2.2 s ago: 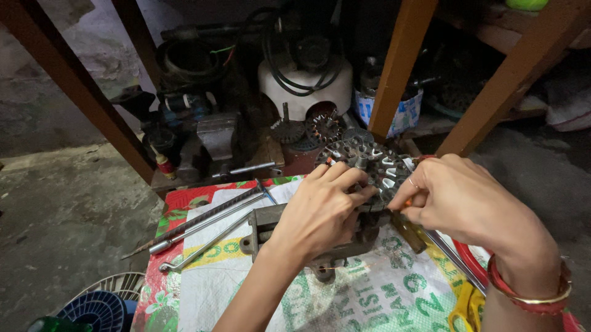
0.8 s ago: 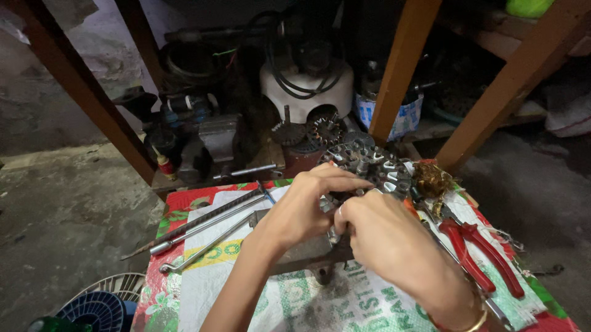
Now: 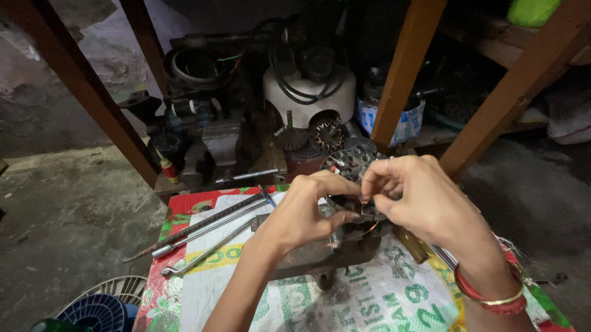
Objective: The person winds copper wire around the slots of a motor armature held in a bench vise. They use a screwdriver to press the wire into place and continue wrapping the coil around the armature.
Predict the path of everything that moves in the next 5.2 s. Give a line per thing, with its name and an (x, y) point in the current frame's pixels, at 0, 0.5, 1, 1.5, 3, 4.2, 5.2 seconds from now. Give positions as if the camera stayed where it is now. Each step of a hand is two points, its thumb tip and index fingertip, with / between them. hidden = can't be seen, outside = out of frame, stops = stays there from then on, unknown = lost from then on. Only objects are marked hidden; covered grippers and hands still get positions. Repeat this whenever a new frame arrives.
thin copper wire: (367, 210) (374, 215) (384, 208) (384, 204) (387, 214) (361, 212) (358, 210)
left hand: (350, 220)/(360, 192) (357, 231)/(368, 193) (366, 243)/(370, 197) (347, 239)/(335, 231) (388, 234)/(396, 244) (350, 224)/(355, 227) (348, 223)/(356, 223)
right hand: (375, 201)/(371, 196) (382, 189)/(372, 178) (394, 205)/(396, 194) (395, 200)/(392, 189) (383, 199)/(384, 196) (375, 198)/(367, 192) (366, 200)/(365, 192)

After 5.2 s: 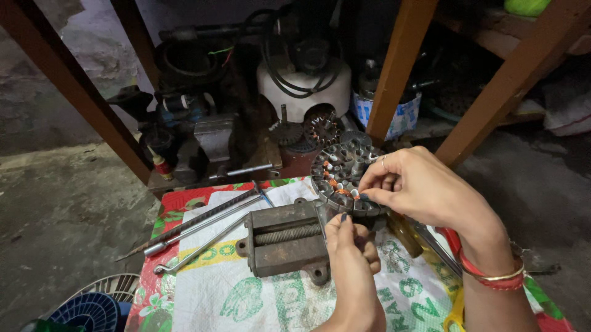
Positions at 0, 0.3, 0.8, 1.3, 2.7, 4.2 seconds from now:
thin copper wire: (354, 205) (356, 203) (375, 196) (359, 190) (350, 202) (382, 205)
left hand: (344, 218)/(352, 217) (365, 220)/(361, 217) (379, 205)/(370, 209) (353, 185)/(349, 197) (364, 224)/(341, 204) (390, 226)/(402, 246)
right hand: (361, 194)/(360, 186) (366, 196)/(360, 185) (373, 200)/(370, 194) (369, 187)/(368, 178) (359, 197)/(355, 188) (387, 189)/(380, 179)

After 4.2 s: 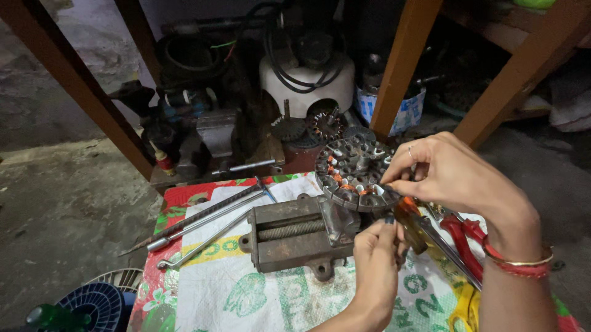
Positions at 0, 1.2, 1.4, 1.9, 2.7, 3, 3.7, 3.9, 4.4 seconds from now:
thin copper wire: (385, 201) (382, 207) (380, 201) (371, 205) (360, 204) (357, 205) stops
left hand: (393, 223)/(405, 243) (395, 225)/(402, 245) (391, 221)/(401, 238) (379, 224)/(383, 247) (378, 226)/(370, 248) (375, 230)/(365, 252) (346, 219)/(357, 228) (338, 211)/(348, 224) (343, 214)/(353, 232)
right hand: (390, 185)/(383, 175) (380, 187)/(369, 180) (378, 187)/(368, 180) (378, 189)/(367, 179) (379, 188)/(369, 181) (375, 190)/(369, 182) stops

